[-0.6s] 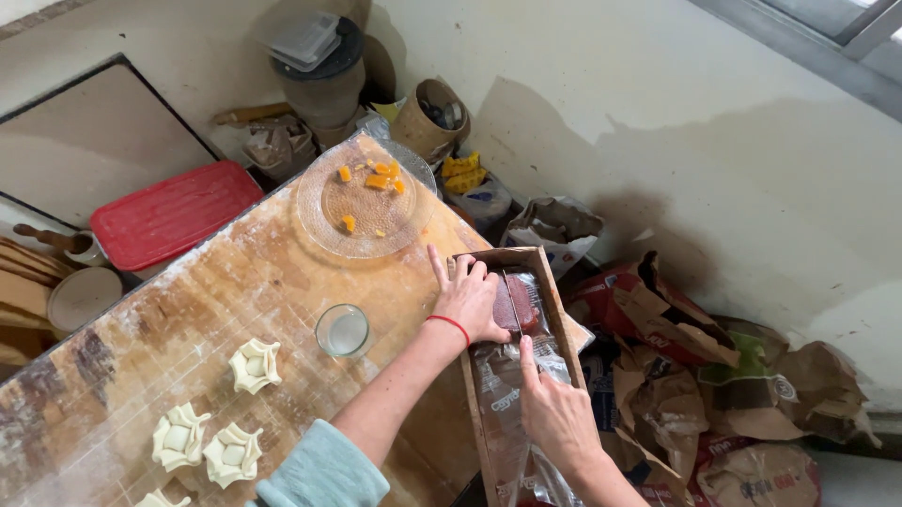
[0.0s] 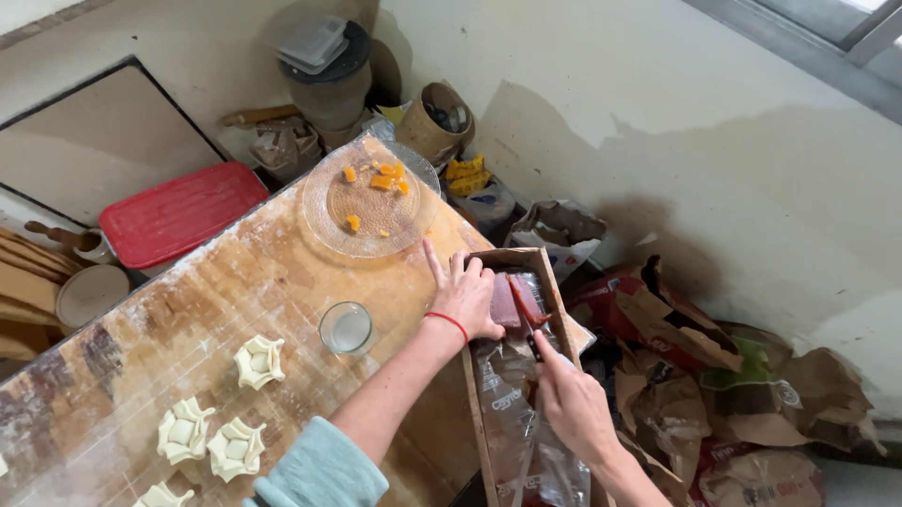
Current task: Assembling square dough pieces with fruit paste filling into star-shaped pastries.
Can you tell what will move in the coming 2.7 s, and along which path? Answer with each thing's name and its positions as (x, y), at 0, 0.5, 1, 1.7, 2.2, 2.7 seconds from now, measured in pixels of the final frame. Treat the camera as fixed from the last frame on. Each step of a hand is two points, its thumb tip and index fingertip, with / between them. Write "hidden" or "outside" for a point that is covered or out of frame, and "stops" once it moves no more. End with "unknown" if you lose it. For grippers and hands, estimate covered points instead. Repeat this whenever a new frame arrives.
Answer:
kitchen knife: (528, 331) (548, 352) (633, 384) (650, 370) (594, 349) (589, 339)
slice of dark red fruit paste: (528, 301) (532, 320) (532, 324) (534, 325) (544, 304) (539, 287)
left hand: (500, 336)/(480, 281) (510, 317)/(542, 299) (518, 312)/(527, 310) (516, 335)/(535, 304) (537, 315)/(531, 286) (522, 303)/(529, 271)
right hand: (543, 371)/(543, 326) (572, 395)/(548, 332) (671, 454)/(663, 407) (683, 440)/(679, 391) (614, 407)/(615, 354) (618, 408)/(620, 357)

